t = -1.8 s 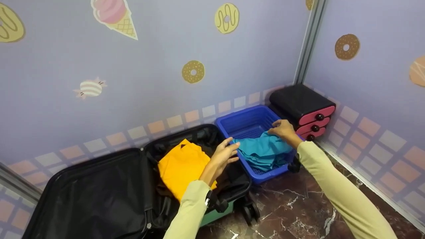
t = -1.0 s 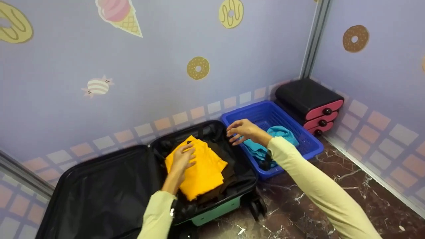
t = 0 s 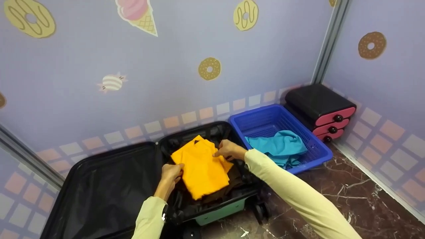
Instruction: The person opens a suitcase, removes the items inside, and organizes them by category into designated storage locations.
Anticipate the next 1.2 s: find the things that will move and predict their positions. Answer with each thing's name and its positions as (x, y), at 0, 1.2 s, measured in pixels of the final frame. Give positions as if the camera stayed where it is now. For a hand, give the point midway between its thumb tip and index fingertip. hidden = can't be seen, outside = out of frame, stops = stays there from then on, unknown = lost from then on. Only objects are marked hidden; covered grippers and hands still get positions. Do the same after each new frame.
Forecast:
folded yellow shirt: (201, 167) (212, 160)
left hand: (181, 163) (186, 154)
right hand: (214, 152) (225, 142)

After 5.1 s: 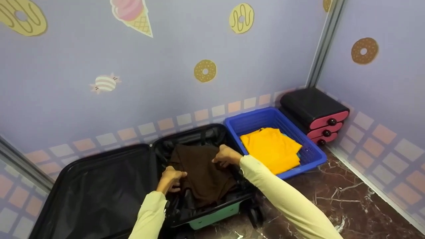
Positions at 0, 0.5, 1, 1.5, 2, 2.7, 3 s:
dark brown garment: (203, 173) (203, 173) (203, 164) (208, 162) (217, 155) (244, 144) (255, 136)
left hand: (180, 170) (182, 172) (183, 161) (186, 153) (193, 148) (218, 136) (226, 129)
right hand: (213, 157) (209, 151) (214, 143) (218, 137) (228, 128) (254, 117) (261, 111)

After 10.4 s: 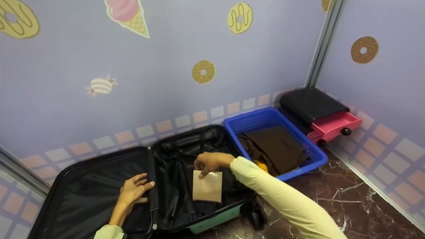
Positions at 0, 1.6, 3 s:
flat beige square box: (207, 186) (340, 124) (326, 123)
right hand: (198, 172) (355, 118) unknown

